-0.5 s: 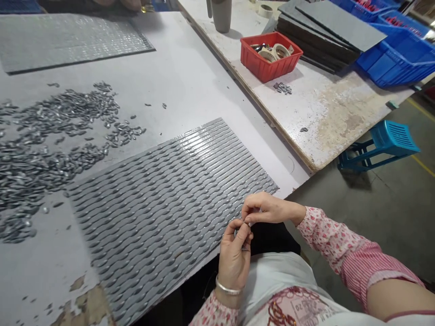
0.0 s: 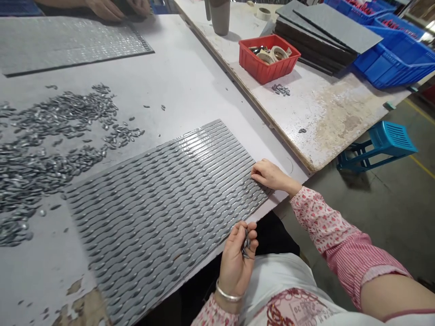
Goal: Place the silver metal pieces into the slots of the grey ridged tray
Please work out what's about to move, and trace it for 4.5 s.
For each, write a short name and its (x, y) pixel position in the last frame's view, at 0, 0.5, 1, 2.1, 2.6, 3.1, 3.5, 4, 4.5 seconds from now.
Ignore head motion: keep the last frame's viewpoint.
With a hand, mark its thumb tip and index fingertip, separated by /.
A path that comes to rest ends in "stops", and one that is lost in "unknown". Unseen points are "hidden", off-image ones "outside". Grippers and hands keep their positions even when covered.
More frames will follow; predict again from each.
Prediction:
handful of silver metal pieces: (246, 244) (243, 239) (243, 245) (242, 245) (234, 242) (240, 245) stops
left hand: (244, 228)/(244, 224) (231, 222)/(242, 211) (243, 225)/(245, 221) (240, 226)/(241, 227) (232, 227)/(234, 217) (237, 229)/(236, 225) (236, 224)/(236, 224) (241, 226)/(240, 220) (242, 227)/(241, 220)
right hand: (253, 175)/(255, 177) (246, 217)/(244, 215) (256, 181)/(258, 185) (246, 219)/(246, 214) (229, 190)/(234, 192) (231, 186)/(234, 186) (241, 234)/(239, 227) (244, 182)/(244, 185) (240, 178)/(241, 181)

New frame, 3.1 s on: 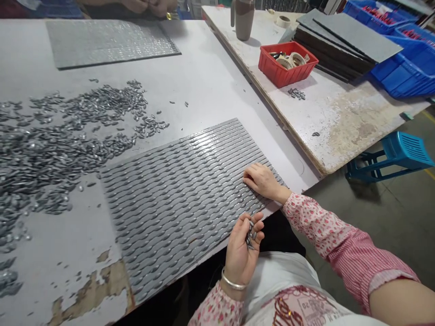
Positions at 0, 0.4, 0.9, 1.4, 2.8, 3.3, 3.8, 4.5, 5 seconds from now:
left hand: (249, 220)/(248, 217) (249, 216)/(248, 216) (253, 217)/(251, 213) (254, 219)/(253, 213) (252, 217)/(250, 215) (247, 221)/(249, 210) (250, 219)/(250, 215) (244, 217)/(247, 209) (242, 217)/(247, 207)
right hand: (244, 181)/(247, 181) (254, 224)/(252, 218) (258, 177)/(258, 180) (253, 175)/(254, 177) (256, 210)/(258, 207) (269, 175)/(267, 176) (269, 166)/(269, 166) (245, 187)/(248, 189) (241, 175)/(246, 176)

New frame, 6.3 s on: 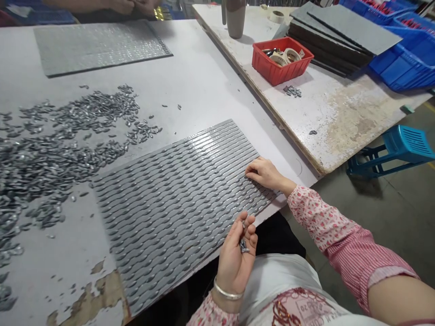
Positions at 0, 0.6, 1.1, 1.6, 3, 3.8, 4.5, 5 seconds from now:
handful of silver metal pieces: (243, 243) (245, 235) (245, 243) (248, 241) (245, 232) (240, 233) stops
right hand: (248, 174)/(248, 176) (248, 218)/(246, 210) (255, 172)/(253, 174) (258, 167)/(256, 168) (255, 189)/(255, 188) (233, 177)/(236, 178) (239, 213)/(240, 212) (241, 171)/(245, 174)

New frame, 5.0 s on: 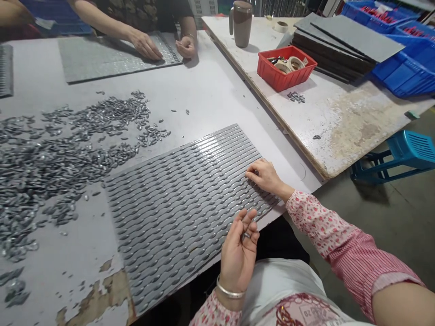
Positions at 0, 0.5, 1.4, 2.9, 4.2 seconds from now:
left hand: (242, 220)/(243, 213) (235, 216)/(243, 206) (248, 223)/(248, 219) (250, 227)/(249, 217) (232, 223)/(236, 214)
right hand: (246, 174)/(249, 177) (243, 192)/(246, 191) (258, 168)/(259, 171) (262, 163)/(265, 165) (237, 176)/(236, 176)

